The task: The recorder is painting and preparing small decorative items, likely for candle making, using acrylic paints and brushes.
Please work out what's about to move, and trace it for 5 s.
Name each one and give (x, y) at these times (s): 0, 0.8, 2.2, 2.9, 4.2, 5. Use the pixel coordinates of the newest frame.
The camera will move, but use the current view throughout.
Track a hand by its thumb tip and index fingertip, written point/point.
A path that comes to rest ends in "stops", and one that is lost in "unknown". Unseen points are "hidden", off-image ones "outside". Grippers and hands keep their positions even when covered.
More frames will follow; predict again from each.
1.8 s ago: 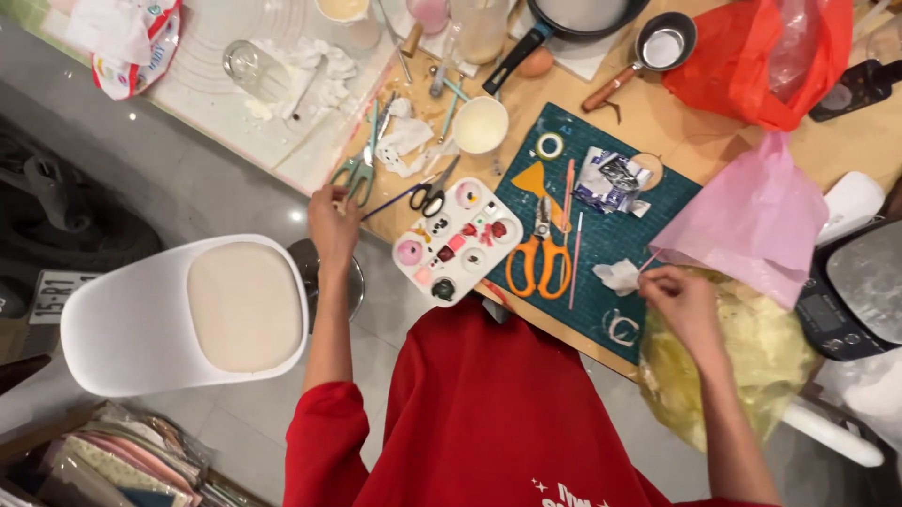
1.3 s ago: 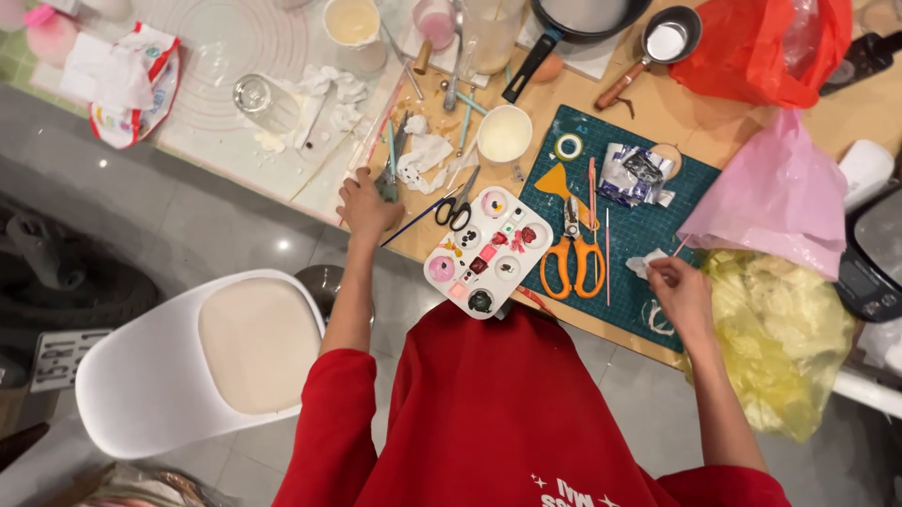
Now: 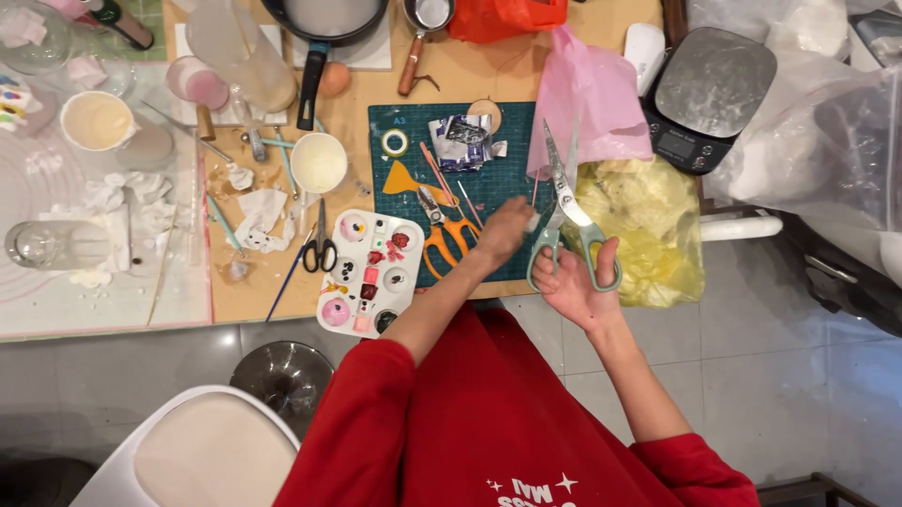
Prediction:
green-handled scissors: (568, 211) (497, 212) (492, 195) (516, 196) (508, 170) (495, 154)
crumpled white wipe: (530, 221) (470, 180) (468, 147) (419, 99) (457, 161) (511, 198)
left hand: (520, 227)/(531, 217) (481, 182)/(457, 165) (466, 141)/(459, 143) (410, 85)/(408, 88) (465, 159)/(462, 155) (485, 220)/(500, 204)
right hand: (618, 241)/(560, 260) (558, 223)/(486, 255) (548, 192)/(481, 231) (583, 206)/(508, 242) (552, 170)/(497, 213) (505, 203)/(533, 166)

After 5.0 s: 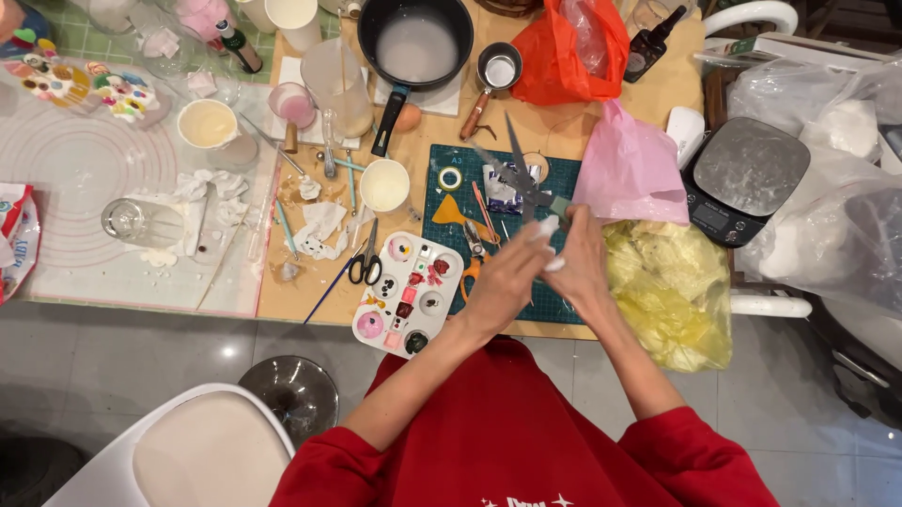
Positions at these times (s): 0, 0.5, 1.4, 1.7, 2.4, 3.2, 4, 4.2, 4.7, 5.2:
green-handled scissors: (536, 197) (522, 238) (547, 275) (542, 247) (138, 292) (13, 252) outside outside outside outside
crumpled white wipe: (548, 237) (476, 201) (466, 252) (506, 251) (225, 287) (203, 291) (197, 281) (210, 274) (201, 278) (162, 271)
left hand: (522, 253)/(539, 240) (478, 237)/(496, 226) (475, 247)/(457, 247) (510, 258)/(496, 253) (219, 300)/(200, 262) (88, 282)/(40, 249) outside outside outside outside
right hand: (537, 243)/(567, 214) (536, 270)/(565, 241) (558, 295)/(547, 292) (539, 287)/(543, 274) (239, 306)/(221, 278) (207, 305)/(182, 286) (200, 293)/(175, 277) (212, 288)/(189, 271) (209, 294)/(183, 279) (161, 279)/(140, 260)

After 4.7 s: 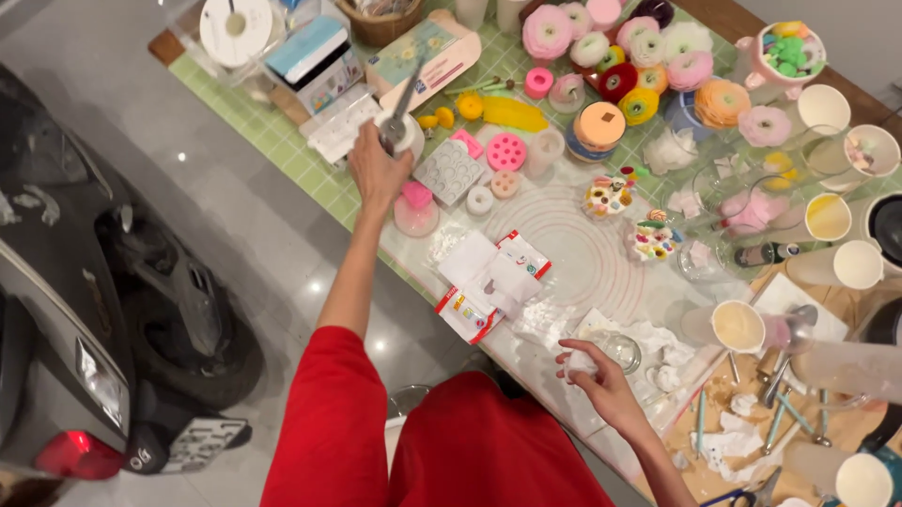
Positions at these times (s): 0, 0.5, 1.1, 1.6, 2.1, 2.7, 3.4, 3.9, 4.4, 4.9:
green-handled scissors: (397, 120) (163, 50) (255, 1) (412, 191) (395, 209) stops
crumpled white wipe: (579, 365) (567, 341) (505, 318) (502, 361) (605, 426) (625, 474) outside (683, 437) outside (705, 417)
white paper roll: (404, 137) (219, 42) outside hidden hidden hidden hidden hidden hidden hidden
black-handled scissors: (758, 496) (758, 496) (758, 496) (758, 496) (758, 496) outside outside outside outside outside
left hand: (408, 157)/(382, 134) (235, 65)/(182, 57) (290, 37)/(258, 35) (414, 214)/(402, 179) (597, 437)/(627, 427) (632, 488)/(627, 469) outside (694, 417)/(682, 411) outside (722, 426)/(718, 412)
right hand: (576, 382)/(561, 350) (561, 346)/(553, 316) (498, 325)/(495, 296) (492, 379)/(503, 340) (627, 436)/(606, 422) outside outside outside outside outside

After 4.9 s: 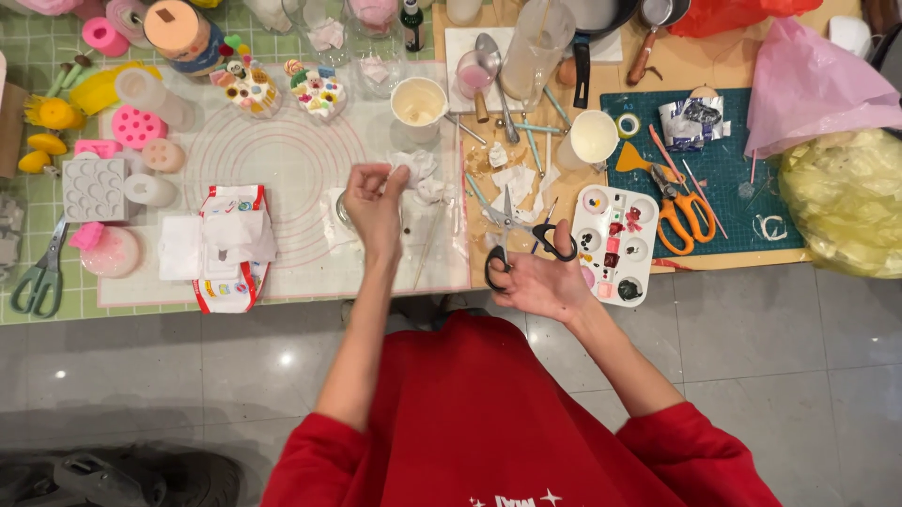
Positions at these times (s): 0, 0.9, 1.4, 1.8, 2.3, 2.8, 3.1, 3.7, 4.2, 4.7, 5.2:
crumpled white wipe: (396, 177) (505, 223) (486, 170) (493, 181) (472, 230) (427, 246) (356, 246) (308, 251) (366, 252) (435, 263) (485, 276)
black-handled scissors: (519, 237) (520, 244) (520, 235) (527, 223) (484, 217) (353, 236) (183, 276) (32, 285) (22, 323) stops
orange-handled shears: (681, 214) (681, 214) (681, 214) (681, 214) (681, 214) (681, 214) (681, 214) (681, 214) (681, 214) (664, 234) (686, 242)
left hand: (413, 171)/(400, 164) (499, 239)/(504, 233) (485, 192)/(490, 181) (478, 205)/(495, 190) (465, 216)/(476, 211) (377, 223)/(384, 212) (237, 250)/(238, 236) (107, 280)/(74, 271) (352, 250)/(362, 240) (432, 270)/(436, 255) (476, 268)/(483, 245)
right hand: (572, 224)/(501, 268) (550, 219)/(507, 283) (561, 212)/(508, 274) (569, 201)/(516, 257) (481, 231)/(489, 220) (404, 256)/(411, 195) (364, 255)/(349, 226) (324, 268)/(322, 240) (392, 270)/(383, 253) (665, 260)/(687, 227) (671, 264)/(676, 228)

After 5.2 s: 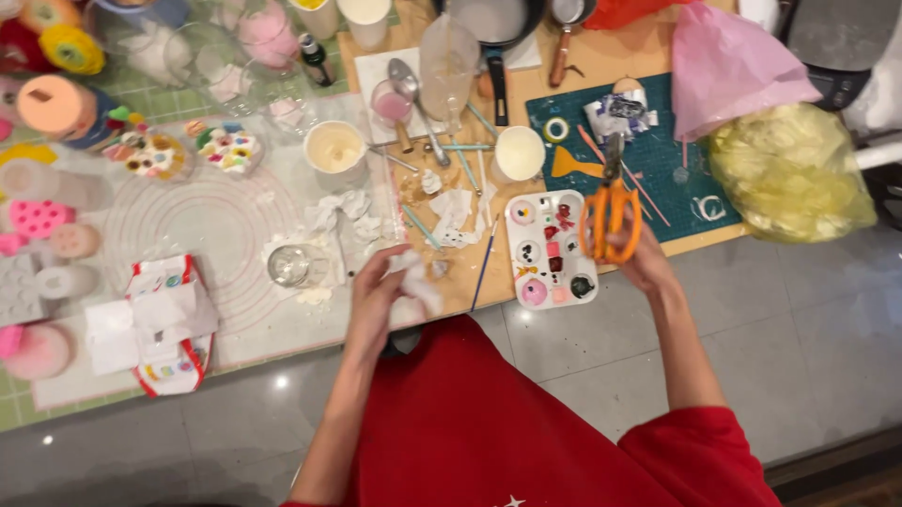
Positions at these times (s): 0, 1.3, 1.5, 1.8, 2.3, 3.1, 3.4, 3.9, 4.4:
crumpled white wipe: (414, 279) (224, 332) (210, 311) (168, 363) (40, 484) (30, 454) (88, 413) (234, 311) (520, 268)
orange-handled shears: (612, 211) (228, 306) (226, 307) (133, 326) outside (30, 402) (23, 384) stops
left hand: (403, 273)/(408, 249) (245, 321)/(230, 320) (228, 297)/(226, 300) (179, 346)/(181, 331) outside/(15, 438) outside/(23, 400) outside (250, 312)/(219, 305) (437, 226)/(430, 241)
right hand: (604, 235)/(607, 197) (272, 313)/(279, 261) (261, 310)/(274, 255) (190, 310)/(203, 270) outside/(15, 430) (41, 474)/(59, 457) (180, 385)/(171, 378) (275, 303)/(251, 295) (534, 258)/(518, 251)

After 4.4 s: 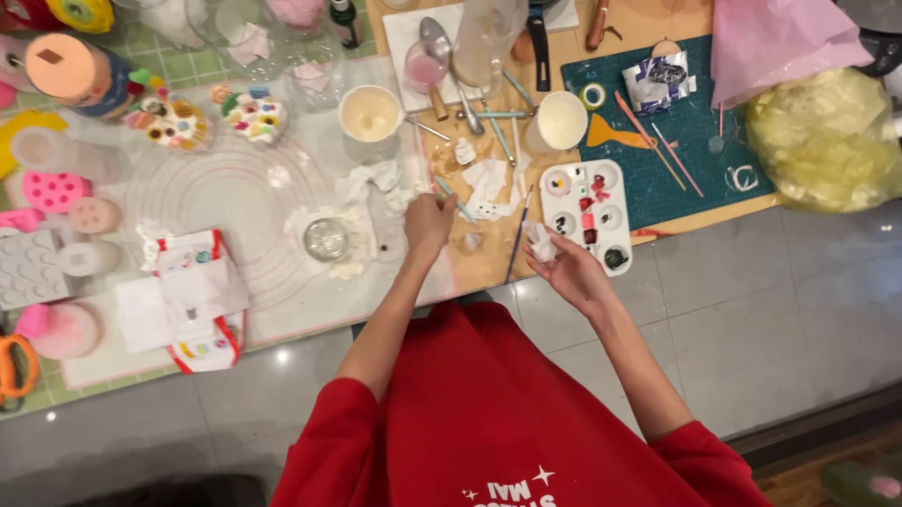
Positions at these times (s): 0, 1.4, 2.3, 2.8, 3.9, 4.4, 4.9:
crumpled white wipe: (541, 244) (560, 215) (573, 205) (570, 189) (535, 222) (556, 202) (550, 221)
teal ball-tipped modelling tool: (454, 200) (494, 196) (559, 232) (555, 235) (502, 212) (485, 211) (542, 225)
left hand: (454, 197)/(445, 212) (488, 191)/(498, 197) (561, 235)/(561, 246) (539, 238)/(562, 254) (507, 211)/(517, 216) (494, 200)/(504, 218) (542, 229)/(530, 244)
right hand: (557, 234)/(539, 227) (575, 211)/(556, 213) (565, 207)/(552, 205) (579, 191)/(568, 198) (527, 231)/(534, 220) (552, 212)/(540, 197) (558, 210)/(549, 210)

